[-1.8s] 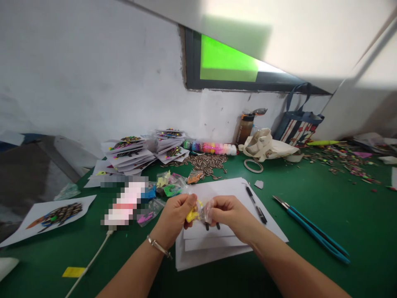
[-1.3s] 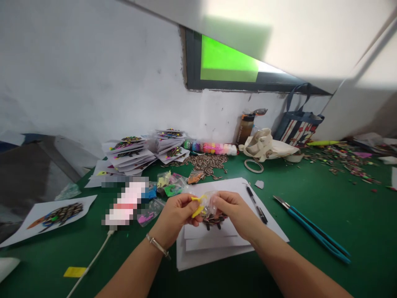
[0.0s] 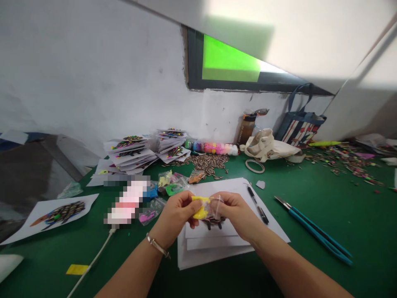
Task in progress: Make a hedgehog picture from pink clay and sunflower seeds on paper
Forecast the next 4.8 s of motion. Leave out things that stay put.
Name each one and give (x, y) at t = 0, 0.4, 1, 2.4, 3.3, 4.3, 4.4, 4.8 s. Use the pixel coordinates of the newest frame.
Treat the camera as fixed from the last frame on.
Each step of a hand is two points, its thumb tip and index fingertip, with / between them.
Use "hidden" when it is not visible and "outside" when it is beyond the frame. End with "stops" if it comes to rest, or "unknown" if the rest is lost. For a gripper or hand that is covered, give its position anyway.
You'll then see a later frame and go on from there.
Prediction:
small plastic bag of yellow clay: (204, 208) (206, 207) (203, 213) (204, 214) (205, 209) (202, 201) (201, 200) (186, 190)
left hand: (204, 201)/(198, 207) (203, 200)/(203, 204) (202, 200)/(198, 209) (204, 200)/(201, 213) (204, 198)/(203, 209) (199, 192)/(196, 201) (198, 192)/(196, 200) (186, 184)/(184, 190)
right hand: (212, 204)/(209, 207) (213, 204)/(211, 207) (209, 211)/(205, 213) (207, 212)/(202, 212) (212, 203)/(204, 203) (218, 194)/(212, 191) (218, 192)/(213, 189) (218, 193)/(217, 196)

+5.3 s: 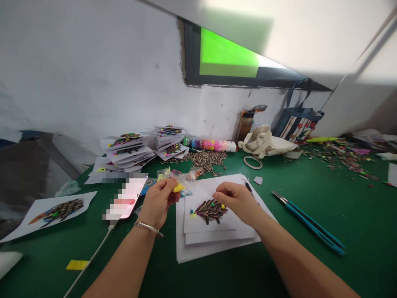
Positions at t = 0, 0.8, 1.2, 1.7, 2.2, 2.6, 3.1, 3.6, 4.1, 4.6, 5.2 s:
small yellow clay ball: hidden hidden hidden hidden (213, 203) (214, 208) (220, 208) stops
right hand: (215, 195)/(217, 199) (219, 194)/(216, 200) (219, 195)/(212, 198) (218, 195)/(211, 195) (217, 203)/(212, 206) (218, 206)/(213, 212) (225, 205)/(219, 210) (224, 208)/(222, 213) (225, 207)/(219, 209) (223, 208)/(221, 213) (228, 201)/(224, 205)

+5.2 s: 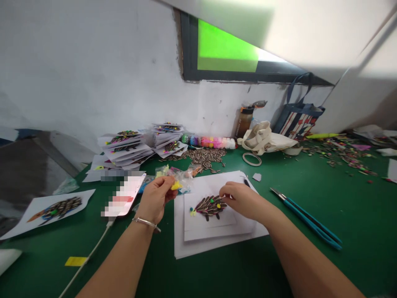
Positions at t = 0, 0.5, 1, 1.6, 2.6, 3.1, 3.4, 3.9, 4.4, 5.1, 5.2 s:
right hand: (226, 198)/(221, 202) (227, 196)/(223, 203) (225, 188)/(223, 183) (225, 185)/(220, 186) (212, 168)/(210, 171) (223, 195)/(218, 197) (224, 200)/(218, 202) (225, 200)/(219, 204) (226, 197)/(220, 201) (227, 200)/(222, 204) (227, 201)/(222, 205)

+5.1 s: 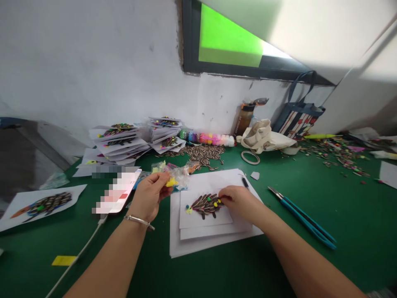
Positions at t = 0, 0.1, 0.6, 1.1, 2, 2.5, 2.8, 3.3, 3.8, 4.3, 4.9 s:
paper card with sunflower seed hedgehog: (205, 206) (205, 206) (205, 206) (205, 206) (205, 206) (205, 206) (207, 199) (215, 189) (220, 179) (221, 177) (193, 138)
small yellow clay ball: (215, 204) (215, 204) (215, 204) (215, 204) (215, 204) (215, 205) (217, 200) (224, 189) (231, 180) (232, 177) (200, 138)
left hand: (172, 172)/(170, 179) (172, 172)/(169, 179) (173, 173)/(169, 179) (173, 173)/(170, 179) (173, 173)/(170, 179) (174, 172)/(170, 179) (173, 173)/(170, 178) (173, 172)/(171, 179) (170, 173)/(169, 176) (165, 174)/(161, 171) (164, 176)/(160, 171)
right hand: (225, 199)/(219, 202) (224, 199)/(220, 203) (224, 201)/(219, 204) (218, 197)/(222, 207) (227, 194)/(223, 197) (224, 191)/(219, 192) (225, 184)/(224, 187) (230, 176)/(232, 177) (237, 172)/(240, 172) (239, 171)/(242, 171) (208, 134)/(211, 135)

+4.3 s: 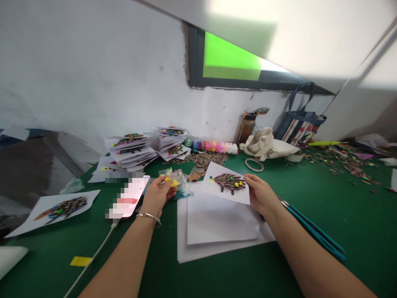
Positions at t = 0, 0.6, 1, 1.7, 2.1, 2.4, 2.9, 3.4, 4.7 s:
small plastic bag of yellow clay: (177, 183) (175, 184) (177, 185) (179, 186) (196, 198) (198, 198) (199, 197) (197, 194) (184, 199)
paper card with sunflower seed hedgehog: (226, 183) (199, 146) (172, 128) stops
small yellow clay ball: (237, 184) (207, 147) hidden hidden hidden hidden hidden hidden hidden
left hand: (173, 180)/(170, 177) (172, 182)/(168, 177) (175, 182)/(172, 182) (178, 184)/(174, 181) (199, 192)/(198, 195) (201, 194)/(198, 198) (200, 195)/(198, 198) (196, 192)/(195, 195) (163, 185)/(165, 177)
right hand: (243, 177)/(246, 178) (213, 143)/(216, 143) (191, 120)/(190, 121) (213, 199)/(208, 201) (206, 192)/(205, 194) (208, 191)/(208, 196) (207, 199)/(208, 204) (208, 195)/(208, 202) (209, 207)/(202, 210)

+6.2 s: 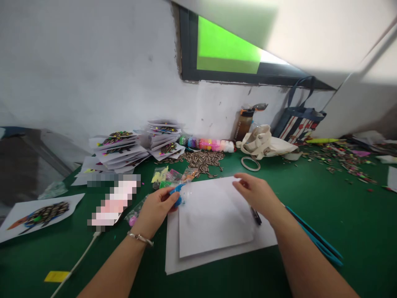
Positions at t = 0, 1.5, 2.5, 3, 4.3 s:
black pen: (256, 215) (231, 191) (220, 202) stops
left hand: (182, 193)/(181, 190) (196, 222)/(197, 206) (197, 231)/(198, 206) stops
right hand: (233, 185)/(232, 180) (220, 189)/(220, 189) (211, 204)/(210, 205) stops

